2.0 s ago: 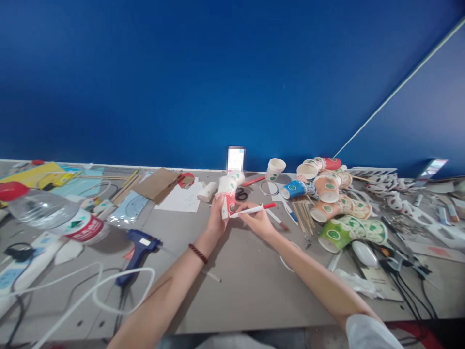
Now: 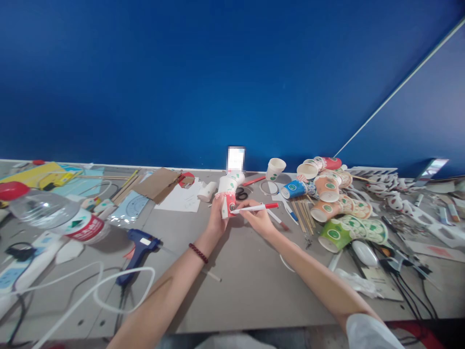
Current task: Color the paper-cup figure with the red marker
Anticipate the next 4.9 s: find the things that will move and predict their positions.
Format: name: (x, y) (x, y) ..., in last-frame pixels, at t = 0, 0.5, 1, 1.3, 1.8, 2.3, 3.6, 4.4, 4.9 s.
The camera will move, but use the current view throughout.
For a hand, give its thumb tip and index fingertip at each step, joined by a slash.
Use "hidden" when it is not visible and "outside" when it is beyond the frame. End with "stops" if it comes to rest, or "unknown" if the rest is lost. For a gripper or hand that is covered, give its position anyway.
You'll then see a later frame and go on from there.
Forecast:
red marker with white barrel: (254, 208) (254, 208) (254, 209) (255, 208) (263, 204) (265, 204) (260, 205) (256, 209) (259, 205)
right hand: (241, 211)/(239, 212) (241, 211)/(240, 212) (241, 213)/(240, 214) (241, 210)/(241, 211) (247, 202)/(247, 202) (249, 200)/(248, 201) (245, 204)/(246, 206) (239, 214)/(243, 217) (243, 205)/(241, 203)

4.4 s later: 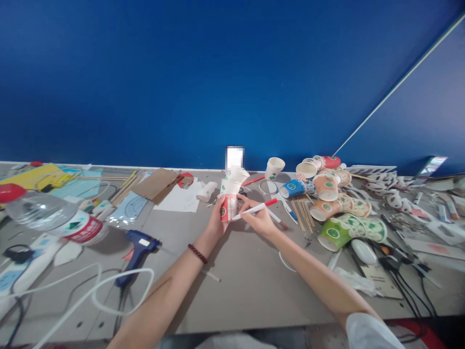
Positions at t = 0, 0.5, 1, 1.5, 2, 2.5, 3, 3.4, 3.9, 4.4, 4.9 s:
right hand: (238, 214)/(242, 217) (242, 204)/(240, 203) (243, 204)/(240, 201) (243, 204)/(239, 201) (243, 207)/(239, 206) (243, 203)/(240, 201) (243, 208)/(240, 208) (244, 203)/(241, 201) (243, 208)/(240, 209) (244, 202)/(241, 201) (244, 202)/(241, 201)

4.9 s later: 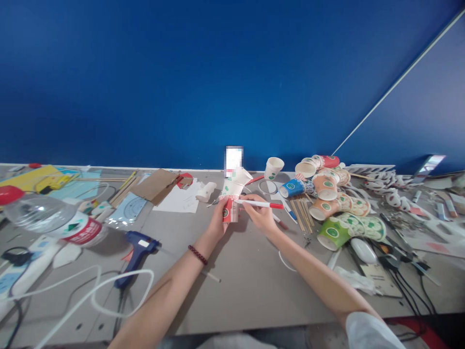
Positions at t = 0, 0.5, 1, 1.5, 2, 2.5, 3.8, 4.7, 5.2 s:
right hand: (243, 202)/(241, 201) (244, 201)/(242, 201) (244, 201)/(241, 201) (243, 206)/(242, 209) (242, 206)/(241, 208) (243, 202)/(240, 201) (242, 203)/(239, 201) (241, 207)/(239, 207) (240, 209)/(238, 210)

